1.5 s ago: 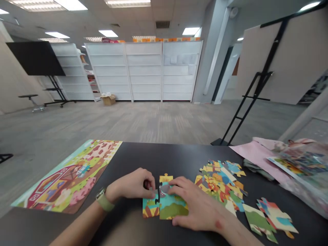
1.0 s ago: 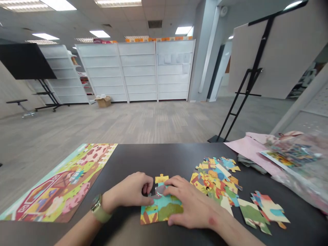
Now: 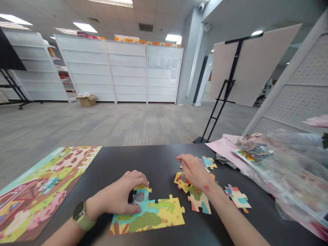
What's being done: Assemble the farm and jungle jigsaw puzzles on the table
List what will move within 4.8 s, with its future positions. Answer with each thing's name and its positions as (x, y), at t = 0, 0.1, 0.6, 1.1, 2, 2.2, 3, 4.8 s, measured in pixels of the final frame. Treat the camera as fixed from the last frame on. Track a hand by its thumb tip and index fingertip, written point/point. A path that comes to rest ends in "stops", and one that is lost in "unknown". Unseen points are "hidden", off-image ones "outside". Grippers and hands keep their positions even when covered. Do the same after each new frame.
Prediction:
yellow, red and purple puzzle piece: hidden hidden (187, 176) (178, 180) (170, 164) stops
orange and yellow puzzle piece: (180, 180) (180, 180) (180, 180) (180, 180) (180, 180) (167, 179) (162, 190) (162, 190)
left hand: (138, 212)/(149, 190) (139, 202)/(147, 188) (140, 191)/(146, 184) (139, 206)/(147, 186) (139, 184)/(143, 184) (139, 181)/(143, 183) (137, 180)/(140, 182) (143, 184)/(147, 179)
right hand: (184, 161)/(176, 161) (186, 164)/(176, 162) (188, 177)/(181, 175) (177, 185)/(171, 176) (176, 169)/(174, 172) (166, 180)/(169, 173) (207, 157)/(204, 158) unknown

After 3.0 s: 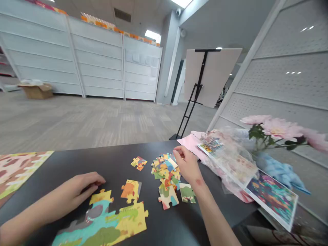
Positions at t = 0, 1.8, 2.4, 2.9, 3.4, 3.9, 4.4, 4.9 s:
partly assembled jungle puzzle: (109, 224) (109, 224) (109, 224) (109, 224) (103, 230) (111, 230) stops
corner piece with crocodile and reeds: (67, 241) (67, 241) (67, 241) (67, 241) outside outside stops
orange and yellow puzzle piece: (131, 190) (131, 190) (129, 188) (128, 184) (129, 182) (132, 189) stops
gray hippo body puzzle piece: hidden hidden (62, 215) (70, 215) (73, 217) (84, 223) stops
cream, green and red edge piece: (168, 196) (168, 196) hidden hidden hidden hidden hidden (182, 199)
left hand: (102, 183)/(106, 185) (106, 187)/(112, 181) (79, 202)/(82, 193) (81, 206)/(83, 199) (78, 211)/(93, 189) (82, 207)/(98, 195) (98, 212)/(107, 204) (102, 196)/(109, 196)

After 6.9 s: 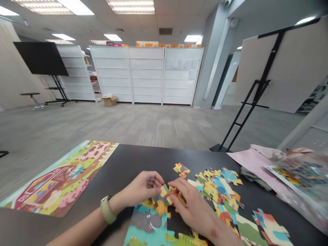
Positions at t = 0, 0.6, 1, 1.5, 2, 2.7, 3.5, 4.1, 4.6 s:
orange and yellow puzzle piece: (177, 196) (181, 189) stops
leopard tail and tree trunk piece: (163, 196) (149, 188) (149, 190) (148, 190) (151, 183) (148, 186) (147, 191) (147, 192) (143, 199)
left hand: (163, 194)/(163, 187) (151, 181)/(155, 180) (151, 182)/(155, 184) (150, 181)/(154, 183) (153, 177)/(155, 173) (149, 180)/(151, 177) (149, 183)/(153, 176) (147, 185)/(151, 176) (142, 195)/(148, 189)
right hand: (172, 196)/(165, 188) (184, 190)/(176, 188) (184, 190)/(176, 187) (184, 190)/(176, 187) (185, 190)/(176, 189) (185, 191)/(176, 188) (185, 190)/(176, 189) (186, 194)/(177, 188) (213, 172)/(202, 163)

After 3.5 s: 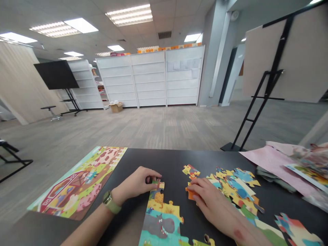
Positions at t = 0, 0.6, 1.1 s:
leopard tail and tree trunk piece: (157, 194) (157, 195) (154, 203)
left hand: (158, 187)/(162, 179) (156, 188)/(160, 180) (152, 198)/(158, 193)
right hand: (196, 193)/(186, 192) (197, 197)/(187, 191) (224, 174)/(212, 164)

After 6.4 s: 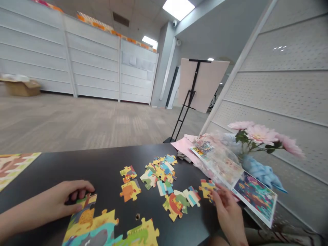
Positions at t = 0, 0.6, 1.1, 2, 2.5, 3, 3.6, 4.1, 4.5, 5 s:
yellow piece with colorful bird pattern: (170, 195) (117, 194) (127, 181) (113, 199) (116, 199) stops
leopard head puzzle piece: hidden hidden hidden hidden (167, 173) (167, 172) (172, 170) (105, 185) (97, 204) (96, 205)
left hand: (86, 202)/(95, 195) (75, 211)/(88, 200) (68, 210)/(80, 202) (93, 201)/(110, 188) unknown

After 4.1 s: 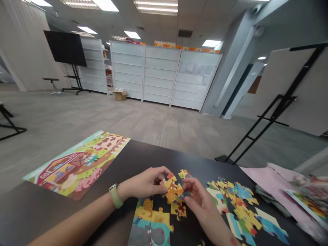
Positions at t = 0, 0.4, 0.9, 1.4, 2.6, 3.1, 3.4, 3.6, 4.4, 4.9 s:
leopard head puzzle piece: (172, 189) (163, 201) (162, 203) (164, 201) (166, 205) stops
left hand: (172, 194)/(174, 181) (159, 198)/(164, 194) (157, 198)/(164, 191) (160, 211)/(166, 192) (155, 190)/(161, 184) (154, 202)/(166, 195) (158, 203)/(168, 202) (159, 203)/(168, 204) (164, 202)/(170, 198) (162, 202)/(169, 196)
right hand: (183, 193)/(182, 184) (186, 199)/(178, 196) (183, 210)/(172, 196) (184, 221)/(175, 204) (182, 221)/(176, 213) (179, 225)/(172, 217) (177, 223)/(174, 219) (176, 223)/(172, 219) (229, 199)/(214, 189) (219, 205)/(212, 183)

